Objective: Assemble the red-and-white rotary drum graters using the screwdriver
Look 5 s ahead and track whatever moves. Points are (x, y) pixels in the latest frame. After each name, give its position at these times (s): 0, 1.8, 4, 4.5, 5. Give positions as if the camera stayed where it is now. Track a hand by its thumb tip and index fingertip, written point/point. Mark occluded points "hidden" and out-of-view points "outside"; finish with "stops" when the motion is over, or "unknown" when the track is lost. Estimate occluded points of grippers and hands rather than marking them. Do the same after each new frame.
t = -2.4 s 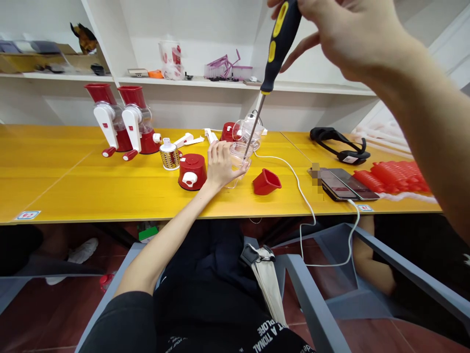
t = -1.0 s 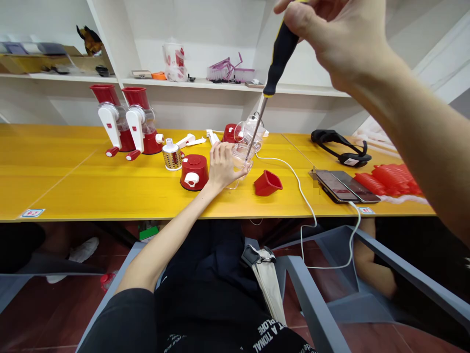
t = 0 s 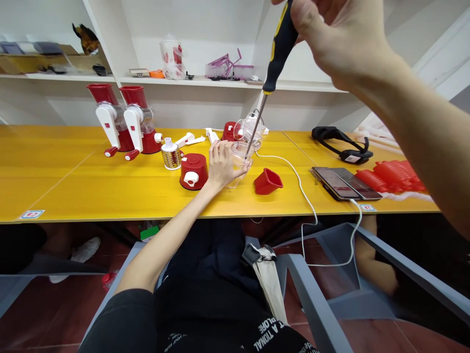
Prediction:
right hand: (293, 2)/(272, 3) (281, 16)/(273, 8) unknown

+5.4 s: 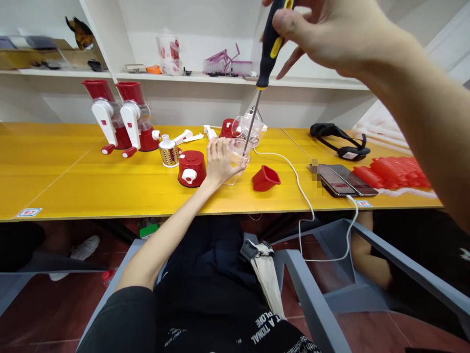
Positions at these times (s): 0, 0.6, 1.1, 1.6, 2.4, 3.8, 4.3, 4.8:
black and yellow screwdriver: (263, 80) (344, 96) (302, 171) (281, 184) (283, 180) (237, 157) stops
left hand: (247, 158)/(234, 140) (254, 160)/(238, 138) (230, 164)/(238, 151) (219, 205)/(219, 207) (221, 196)/(214, 203) (217, 198)/(210, 203) (217, 199)/(208, 203) (216, 200)/(206, 197)
right hand: (278, 24)/outside (397, 71)/(419, 61) (315, 177)/(330, 173) (273, 185)/(275, 178) (273, 182)/(271, 174) (271, 187)/(271, 173) (271, 187)/(271, 171) (270, 185)/(270, 168)

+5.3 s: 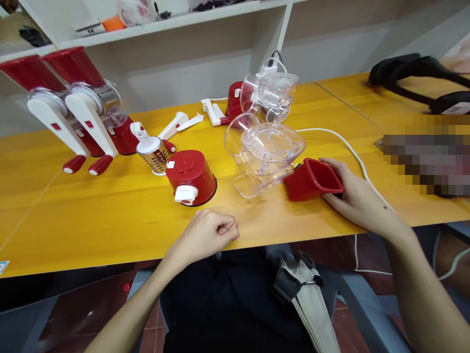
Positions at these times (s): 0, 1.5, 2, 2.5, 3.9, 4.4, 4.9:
clear plastic grater housing: (261, 155) (261, 155) (261, 155) (261, 155) (214, 171) (219, 178) (245, 171)
left hand: (232, 227)/(215, 231) (234, 226)/(218, 233) (238, 226)/(229, 235) (236, 228)/(229, 235) (217, 205)/(166, 144) (234, 225)/(189, 148) (185, 185)/(162, 136)
right hand: (316, 188)/(316, 161) (317, 188)/(315, 164) (317, 188)/(317, 160) (360, 199)/(373, 144) (257, 170)/(233, 163) (226, 237)/(235, 150) (238, 229)/(255, 134)

